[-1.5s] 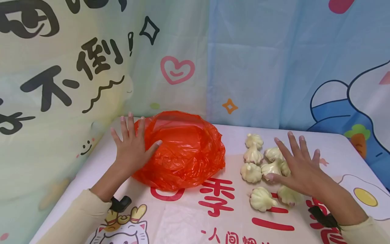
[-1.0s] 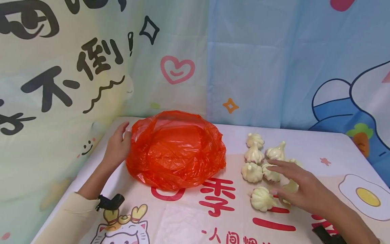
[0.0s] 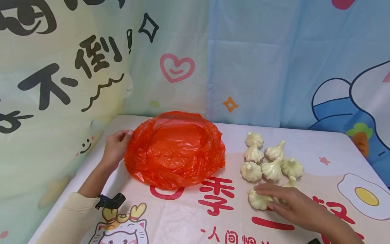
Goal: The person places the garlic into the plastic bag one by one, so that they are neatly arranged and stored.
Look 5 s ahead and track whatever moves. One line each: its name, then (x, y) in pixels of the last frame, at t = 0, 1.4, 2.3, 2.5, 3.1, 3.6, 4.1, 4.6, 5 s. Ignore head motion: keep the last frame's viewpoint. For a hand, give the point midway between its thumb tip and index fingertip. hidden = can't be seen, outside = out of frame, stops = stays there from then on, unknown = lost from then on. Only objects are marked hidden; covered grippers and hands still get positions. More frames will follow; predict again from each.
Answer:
white garlic bulb: (260, 199) (222, 158) (189, 134) (188, 130) stops
left hand: (140, 132) (151, 131) (149, 131) (150, 131) (146, 133) (148, 134) (147, 132) (143, 132) (144, 131)
right hand: (261, 197) (229, 151) (195, 126) (193, 122) (189, 124) (192, 126) (191, 125) (197, 127) (222, 136)

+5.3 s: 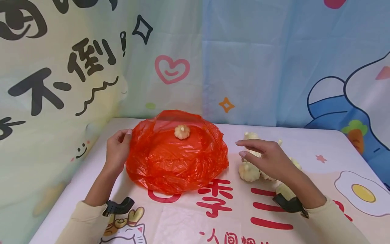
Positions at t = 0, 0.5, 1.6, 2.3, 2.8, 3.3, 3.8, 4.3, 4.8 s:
white garlic bulb: (249, 171) (247, 171) (236, 161) (213, 148) (195, 139) (176, 136) (168, 137) (169, 139) (169, 135)
right hand: (241, 149) (249, 164) (241, 154) (219, 140) (201, 131) (183, 129) (174, 132) (175, 133) (176, 129)

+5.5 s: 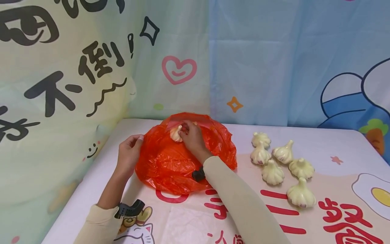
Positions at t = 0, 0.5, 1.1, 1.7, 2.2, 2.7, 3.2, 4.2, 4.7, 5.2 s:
white garlic bulb: (301, 195) (301, 195) (301, 195) (301, 195) (301, 195) (301, 195) (301, 195) (300, 194) (300, 194) (279, 181)
right hand: (185, 126) (181, 126) (188, 131) (199, 142) (232, 148) (275, 156) (296, 172) (297, 178) (297, 179) (278, 167)

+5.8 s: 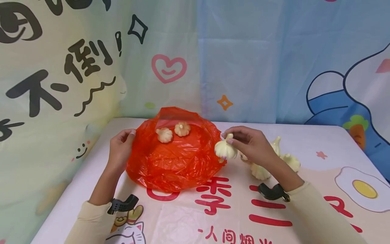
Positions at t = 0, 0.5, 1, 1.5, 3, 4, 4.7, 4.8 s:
white garlic bulb: (225, 148) (198, 138) (183, 138) (172, 141) (155, 149) stops
right hand: (230, 137) (202, 128) (188, 127) (178, 131) (161, 139) (167, 143) (179, 157) (182, 160)

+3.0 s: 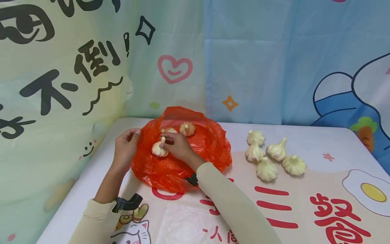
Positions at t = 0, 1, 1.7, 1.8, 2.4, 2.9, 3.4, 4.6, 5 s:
right hand: (167, 139) (173, 143) (185, 157) (188, 159) (213, 165) (232, 165) (260, 156) (267, 164) (264, 165)

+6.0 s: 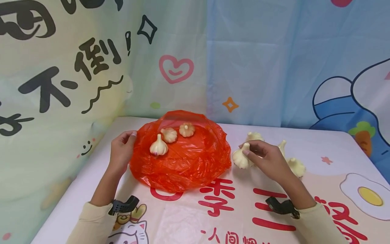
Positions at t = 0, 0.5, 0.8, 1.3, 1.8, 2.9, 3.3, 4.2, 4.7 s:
white garlic bulb: (242, 157) (223, 144) (213, 141) (198, 142) (190, 146) (179, 145) stops
right hand: (246, 148) (229, 135) (218, 133) (203, 135) (194, 138) (183, 140) (183, 138) (192, 139) (201, 145)

